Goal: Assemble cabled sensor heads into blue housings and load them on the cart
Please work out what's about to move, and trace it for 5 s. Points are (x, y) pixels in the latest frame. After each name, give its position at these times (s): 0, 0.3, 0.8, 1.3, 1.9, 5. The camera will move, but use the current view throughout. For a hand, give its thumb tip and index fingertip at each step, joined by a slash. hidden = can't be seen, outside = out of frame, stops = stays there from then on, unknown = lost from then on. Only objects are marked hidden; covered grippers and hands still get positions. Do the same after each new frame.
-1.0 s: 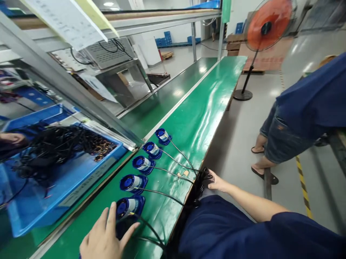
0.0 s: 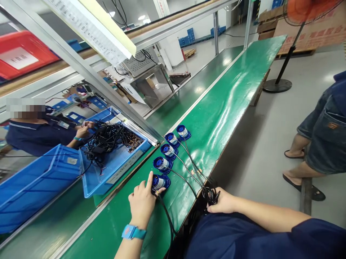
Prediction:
blue housing with cabled sensor head: (171, 139) (172, 134) (169, 130) (167, 132) (167, 132) hidden
blue housing with cabled sensor head: (168, 150) (172, 144) (171, 139) (169, 140) (169, 140) hidden
blue housing with cabled sensor head: (160, 182) (168, 173) (173, 160) (171, 163) (171, 163) hidden
left hand: (161, 186)/(151, 173) (169, 178)/(160, 164) (174, 166)/(164, 152) (193, 245)/(187, 234) (213, 188)/(218, 183) outside

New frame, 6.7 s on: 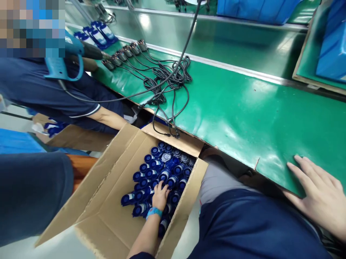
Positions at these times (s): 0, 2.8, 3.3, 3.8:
bunch of empty blue housings: (169, 178) hidden hidden (252, 81)

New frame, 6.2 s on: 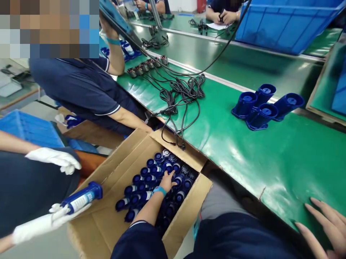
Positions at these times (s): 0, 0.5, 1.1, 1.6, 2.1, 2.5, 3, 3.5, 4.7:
bunch of empty blue housings: hidden hidden (170, 169) (168, 177) (150, 184) (141, 164) (222, 139) (240, 123) (295, 129)
left hand: (175, 184)/(174, 170) (170, 177)/(173, 168) (168, 177)/(172, 171) (166, 182)/(168, 177) (149, 197)/(150, 190) (157, 195)/(154, 182) (323, 166)/(316, 164) outside (175, 197)/(170, 186)
right hand: (298, 225)/(307, 205) (300, 226)/(308, 206) (300, 225)/(304, 206) (304, 225)/(307, 204) (305, 228)/(303, 208) (307, 227)/(306, 208) (312, 234)/(312, 215) (317, 237)/(312, 214) (313, 232)/(313, 217)

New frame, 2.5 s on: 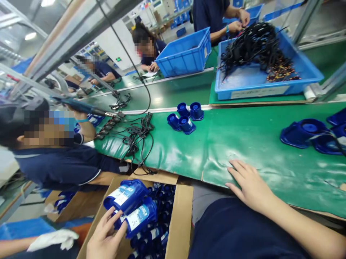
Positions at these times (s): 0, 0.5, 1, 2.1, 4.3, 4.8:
bunch of empty blue housings: (131, 206) (195, 145) (201, 125) (240, 108) stops
bunch of empty blue housings: hidden hidden hidden hidden (177, 193) (170, 199)
left hand: (125, 221)/(124, 213) (213, 140)/(216, 140) (226, 117)/(237, 113) (166, 217)/(162, 211) (183, 200)/(183, 192) (172, 205)/(172, 201)

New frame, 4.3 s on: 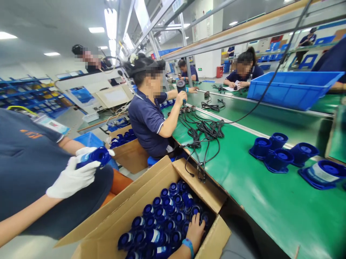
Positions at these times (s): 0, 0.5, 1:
bunch of empty blue housings: (198, 216) (191, 218) (217, 197)
left hand: (201, 232)/(204, 221) (191, 227)/(192, 222) (216, 213)/(213, 208)

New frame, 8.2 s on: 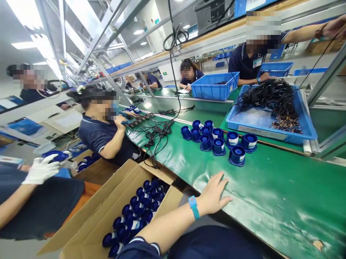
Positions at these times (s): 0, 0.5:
left hand: (232, 202)/(229, 180) (172, 185)/(171, 178)

